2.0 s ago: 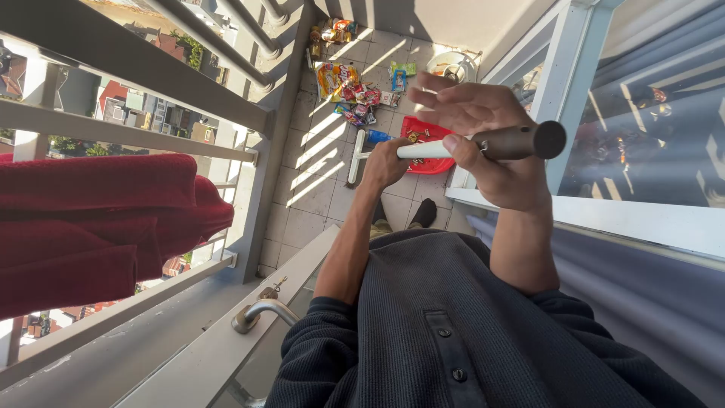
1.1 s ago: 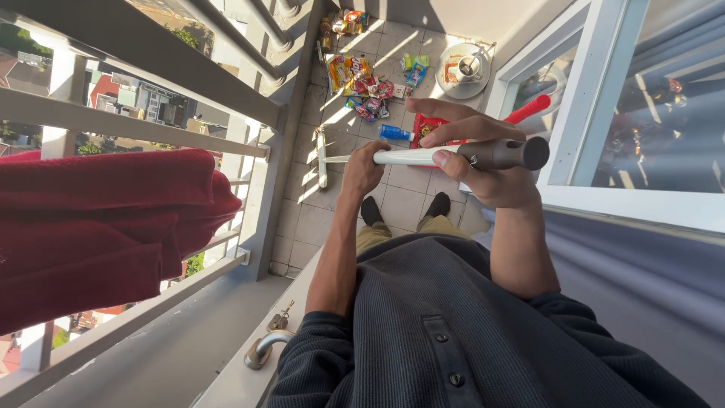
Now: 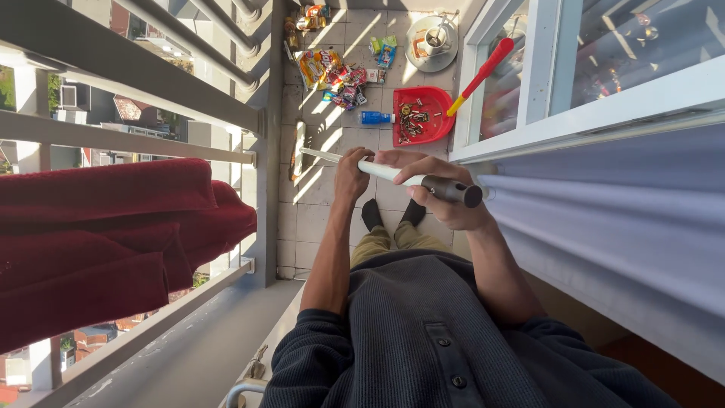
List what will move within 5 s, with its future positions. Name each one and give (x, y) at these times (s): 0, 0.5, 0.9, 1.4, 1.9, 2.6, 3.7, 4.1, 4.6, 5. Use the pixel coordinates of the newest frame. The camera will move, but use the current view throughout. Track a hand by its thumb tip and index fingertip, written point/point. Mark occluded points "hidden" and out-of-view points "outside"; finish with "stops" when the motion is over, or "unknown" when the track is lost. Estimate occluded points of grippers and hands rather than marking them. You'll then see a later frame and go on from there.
white broom with brown grip: (366, 165) (378, 197) (371, 213) (389, 193) (440, 188) (489, 188) (367, 202) (394, 199) (445, 201) (387, 209)
blue can: (375, 117) (375, 117) (375, 117) (375, 117) (375, 117) (488, 177) (448, 187) stops
left hand: (371, 156)/(371, 153) (389, 175)/(392, 169) (372, 196)/(383, 183) (384, 185)/(395, 173) (428, 179)/(441, 168) (472, 177)/(487, 169) (359, 192)/(368, 182) (387, 187)/(395, 178) (434, 190)/(450, 174) (380, 200)/(393, 183)
right hand: (409, 188)/(400, 182) (424, 238)/(419, 223) (433, 258)/(438, 248) (447, 211)/(448, 195) (520, 210)/(526, 191) (586, 210)/(610, 187) (427, 221)/(421, 207) (456, 224)/(446, 210) (535, 243)/(537, 228) (463, 224)/(452, 213)

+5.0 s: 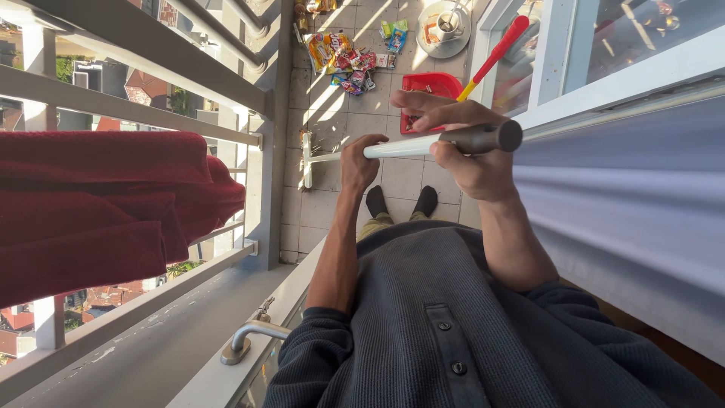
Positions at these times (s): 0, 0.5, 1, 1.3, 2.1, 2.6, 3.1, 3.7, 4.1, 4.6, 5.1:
white broom with brown grip: (372, 152) (388, 142) (448, 153) (390, 147) (385, 140) (400, 135) (379, 150) (414, 128) (364, 126) (369, 103) (394, 77)
left hand: (371, 155)/(384, 138) (398, 142)/(404, 127) (420, 126)/(416, 113) (410, 130)/(393, 153) (393, 138)/(396, 138) (410, 133)/(403, 135) (380, 150)/(378, 153) (418, 126)/(419, 117) (372, 132)/(368, 134) (377, 114)/(372, 117) (407, 90)/(397, 85)
right hand: (438, 144)/(425, 126) (424, 134)/(408, 142) (437, 176)/(419, 192) (455, 124)/(453, 109) (420, 120)/(424, 103) (432, 95)/(424, 88) (434, 120)/(420, 110) (426, 126)/(392, 126) (399, 103)/(389, 98) (391, 78)/(376, 86) (426, 36)/(414, 39)

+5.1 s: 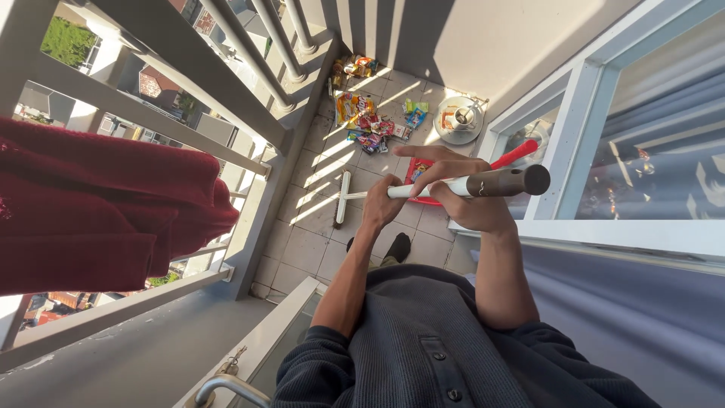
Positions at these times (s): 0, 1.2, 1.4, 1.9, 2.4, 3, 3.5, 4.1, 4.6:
white broom with brown grip: (395, 192) (348, 174) (359, 179) (342, 174) (317, 176) (407, 146) (334, 162) (381, 147) (399, 130)
left hand: (406, 193)/(399, 185) (366, 175)/(363, 174) (380, 179)/(376, 175) (364, 167)/(357, 178) (337, 169)/(333, 183) (419, 152)/(414, 155) (345, 166)/(344, 171) (399, 145)/(395, 155) (410, 147)/(409, 147)
right hand: (427, 187)/(415, 191) (356, 169)/(328, 167) (357, 179)/(329, 175) (358, 150)/(351, 143) (321, 143)/(300, 136) (435, 112)/(414, 106) (352, 129)/(344, 126) (391, 121)/(365, 105) (436, 88)/(425, 74)

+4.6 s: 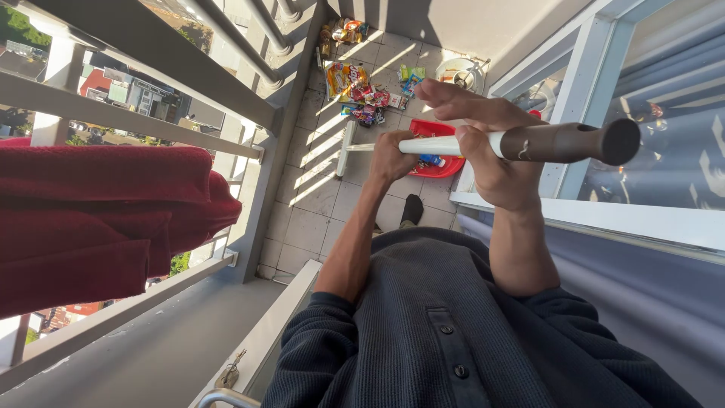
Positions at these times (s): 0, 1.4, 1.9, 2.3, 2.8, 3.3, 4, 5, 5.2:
white broom with brown grip: (408, 145) (413, 148) (458, 148) (441, 146) (464, 153) (446, 150) (440, 151) (456, 150) (454, 148)
purple and blue wrapper: (362, 113) (403, 125) hidden hidden hidden hidden hidden hidden hidden
red and white wrapper: (372, 96) (380, 116) (420, 127) (420, 127) (445, 128) (439, 122) hidden (436, 129) (440, 132)
left hand: (416, 149)/(415, 148) (415, 153)/(420, 150) (463, 153)/(465, 148) (442, 153)/(446, 151) (464, 166)/(463, 163) (448, 159)/(455, 157) (433, 144)/(425, 140) (466, 154)/(464, 143) (460, 149)/(461, 136)
right hand: (459, 125)/(446, 112) (450, 137)/(435, 125) (502, 132)/(494, 116) (499, 128)/(492, 114) (512, 132)/(501, 118) (508, 121)/(502, 108) (446, 163)/(428, 150) (469, 152)/(457, 139) (487, 149)/(480, 136)

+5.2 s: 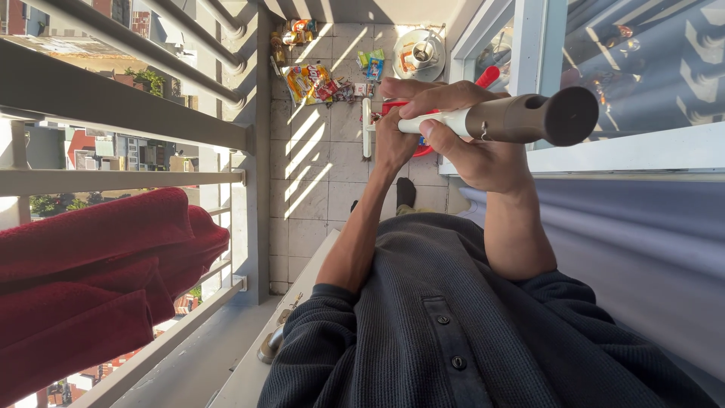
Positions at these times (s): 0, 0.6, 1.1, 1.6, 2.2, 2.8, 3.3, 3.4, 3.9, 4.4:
white broom with brown grip: (408, 126) (396, 128) (424, 130) (398, 136) (421, 136) (410, 128) (436, 131) (430, 130) (414, 120) (442, 126)
red and white wrapper: (375, 118) hidden hidden (408, 117) (409, 115) hidden hidden hidden hidden hidden
left hand: (423, 123)/(421, 110) (406, 127)/(410, 122) (433, 138)/(437, 128) (404, 137)/(402, 137) (434, 138)/(438, 134) (421, 130)/(421, 125) (446, 134)/(446, 131) (441, 134)/(446, 126) (423, 129)/(426, 123) (451, 135)/(447, 135)
right hand: (425, 125)/(412, 113) (412, 100)/(401, 95) (436, 109)/(426, 96) (430, 116)/(416, 103) (439, 112)/(423, 105) (432, 110)/(418, 100) (459, 111)/(444, 100) (455, 114)/(440, 103) (439, 104)/(425, 96) (477, 104)/(468, 95)

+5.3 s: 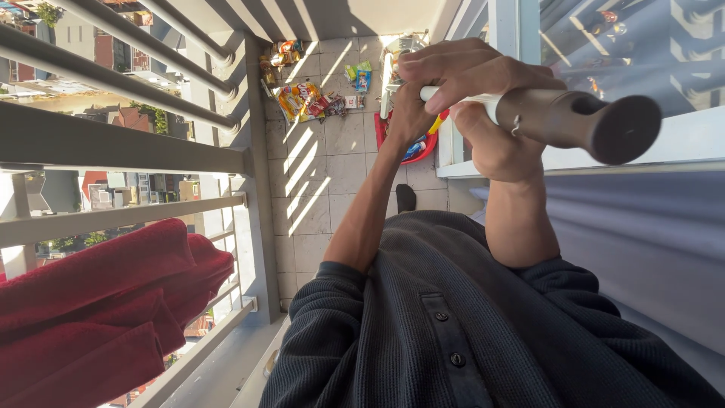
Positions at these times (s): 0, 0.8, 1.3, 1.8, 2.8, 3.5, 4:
white broom with brown grip: (431, 94) (394, 97) (376, 93) (388, 103) (376, 129) (369, 130) (363, 128)
green and blue wrapper: (359, 76) (359, 76) (346, 69) (348, 88) stops
left hand: (442, 97)/(441, 88) (392, 94)/(386, 73) (384, 93)/(382, 79) (385, 110)/(391, 93) (388, 123)/(388, 112) (376, 134)/(374, 130) (380, 124)/(375, 115)
right hand: (459, 103)/(439, 100) (406, 112)/(387, 113) (392, 77)/(388, 87) (391, 109)/(398, 93) (368, 172)/(366, 135) (388, 148)/(384, 122) (401, 151)/(395, 140)

